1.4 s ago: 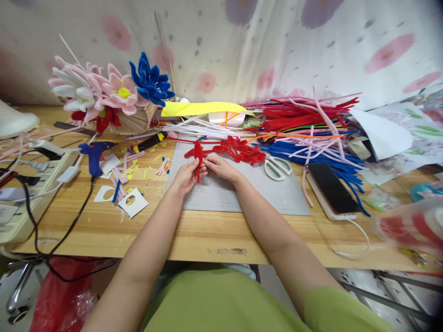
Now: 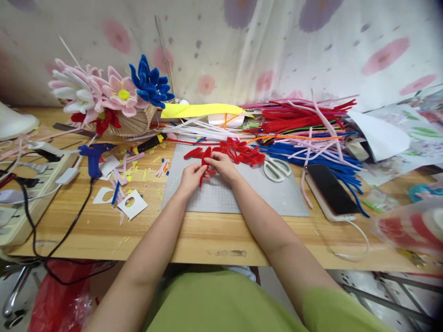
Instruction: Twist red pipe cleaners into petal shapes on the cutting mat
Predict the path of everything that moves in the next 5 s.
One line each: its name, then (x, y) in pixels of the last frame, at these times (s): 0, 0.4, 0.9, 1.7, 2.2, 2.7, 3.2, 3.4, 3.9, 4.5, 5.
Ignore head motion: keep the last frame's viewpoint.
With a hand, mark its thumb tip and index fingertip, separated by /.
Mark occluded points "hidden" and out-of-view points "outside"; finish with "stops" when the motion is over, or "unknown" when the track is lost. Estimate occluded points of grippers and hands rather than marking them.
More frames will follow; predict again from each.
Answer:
left hand: (209, 165)/(209, 169) (210, 166)/(208, 171) (211, 170)/(210, 174) (206, 168)/(209, 169) (204, 165)/(201, 163) (203, 164)/(203, 166) (203, 163)/(203, 165) (203, 161)/(204, 166) (207, 164)/(202, 161) (206, 166)/(209, 168) (203, 163)/(202, 164)
right hand: (203, 159)/(209, 162) (207, 152)/(201, 156) (204, 155)/(204, 161) (202, 161)/(204, 163) (201, 161)/(205, 164) (202, 161)/(204, 162) (201, 161)/(204, 163) (202, 160)/(204, 161) (205, 156)/(207, 156) (202, 160)/(205, 161) (203, 163)/(204, 164)

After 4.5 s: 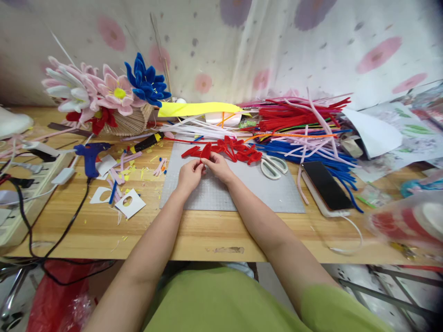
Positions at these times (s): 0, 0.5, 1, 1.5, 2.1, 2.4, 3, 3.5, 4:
left hand: (203, 164)/(206, 166) (200, 162)/(199, 163) (201, 160)/(200, 158) (207, 163)/(200, 164) (208, 170)/(204, 171) (209, 171)/(206, 169) (203, 166)/(204, 167) (203, 166)/(207, 168) (202, 160)/(202, 161)

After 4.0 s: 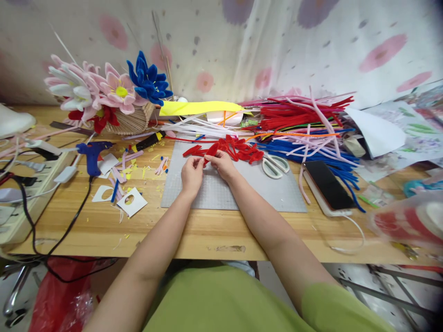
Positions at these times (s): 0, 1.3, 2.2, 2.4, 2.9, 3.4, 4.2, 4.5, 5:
red pipe cleaner petal: (210, 154) (208, 154) (207, 155) (206, 155) (206, 160) (204, 161) (206, 154) (207, 155) (203, 161)
left hand: (204, 159)/(204, 160) (206, 162)/(206, 161) (211, 162)/(209, 167) (211, 164)/(208, 170) (209, 166)/(205, 171) (202, 167)/(200, 157) (208, 163)/(204, 170) (213, 167)/(207, 170) (207, 163)/(203, 167)
right hand: (204, 156)/(207, 157) (203, 155)/(207, 154) (203, 156)/(210, 160) (203, 156)/(206, 159) (209, 152)/(210, 155) (209, 150)/(215, 155) (199, 156)/(205, 160) (201, 155)/(208, 160) (194, 157)/(203, 165)

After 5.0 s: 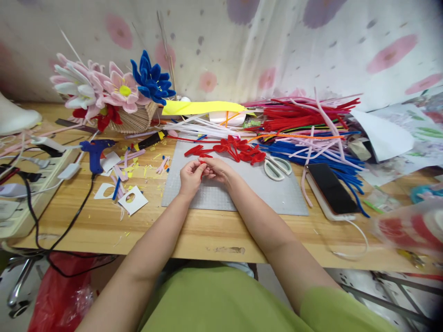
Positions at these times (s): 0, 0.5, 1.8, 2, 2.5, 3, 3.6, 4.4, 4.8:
red pipe cleaner petal: (204, 160) (205, 162) (204, 161) (205, 160) (205, 168) (192, 154) (195, 161) stops
left hand: (208, 163)/(204, 167) (210, 166)/(206, 168) (209, 165)/(206, 167) (207, 166)/(206, 167) (210, 164)/(206, 166) (193, 156)/(190, 154) (199, 162)/(194, 159) (200, 161)/(198, 156) (197, 159)/(195, 158)
right hand: (195, 156)/(204, 165) (199, 156)/(206, 164) (199, 155)/(204, 163) (203, 152)/(208, 159) (201, 157)/(210, 161) (198, 156)/(197, 149) (199, 163)/(202, 166) stops

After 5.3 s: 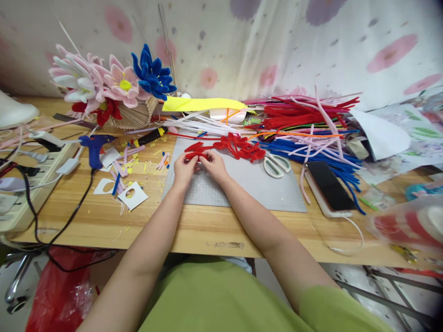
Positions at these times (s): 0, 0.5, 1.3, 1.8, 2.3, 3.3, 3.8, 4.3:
red pipe cleaner petal: (196, 156) (196, 156) (194, 155) (191, 156) (193, 158) (200, 159) (202, 151) (206, 151)
left hand: (198, 156)/(196, 154) (198, 157)/(196, 154) (197, 155)/(195, 155) (199, 151)/(196, 154) (202, 152)/(197, 158) (199, 152)/(195, 164) (203, 157)/(198, 162) unknown
right hand: (200, 158)/(200, 159) (201, 157)/(201, 159) (200, 156)/(200, 158) (194, 166)/(197, 169) (194, 165)/(196, 169) (203, 152)/(210, 153) (205, 148)/(211, 149) (198, 151)/(205, 157)

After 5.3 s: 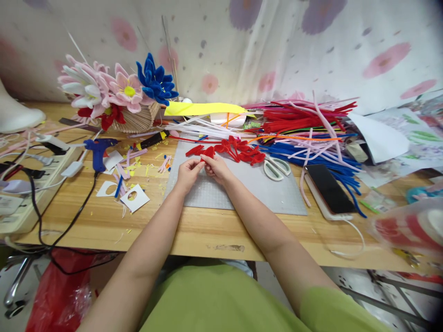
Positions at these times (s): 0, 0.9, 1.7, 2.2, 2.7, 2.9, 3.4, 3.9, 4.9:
red pipe cleaner petal: (207, 155) (190, 165) (188, 163) (187, 162) (189, 162) (188, 160) (187, 165) (191, 163) (189, 161)
left hand: (206, 162)/(204, 166) (180, 160)/(177, 165) (198, 154)/(198, 161) (195, 153)/(194, 162) (195, 151)/(195, 161) (193, 150)/(195, 159) (189, 158)/(186, 156) (195, 162)/(191, 155) (191, 163)/(187, 147)
right hand: (199, 154)/(206, 162) (197, 167)/(200, 169) (193, 171)/(191, 174) (190, 171)/(191, 175) (190, 168)/(192, 173) (191, 169)/(192, 172) (197, 173)/(193, 173) (199, 169)/(197, 170) (197, 163)/(195, 166)

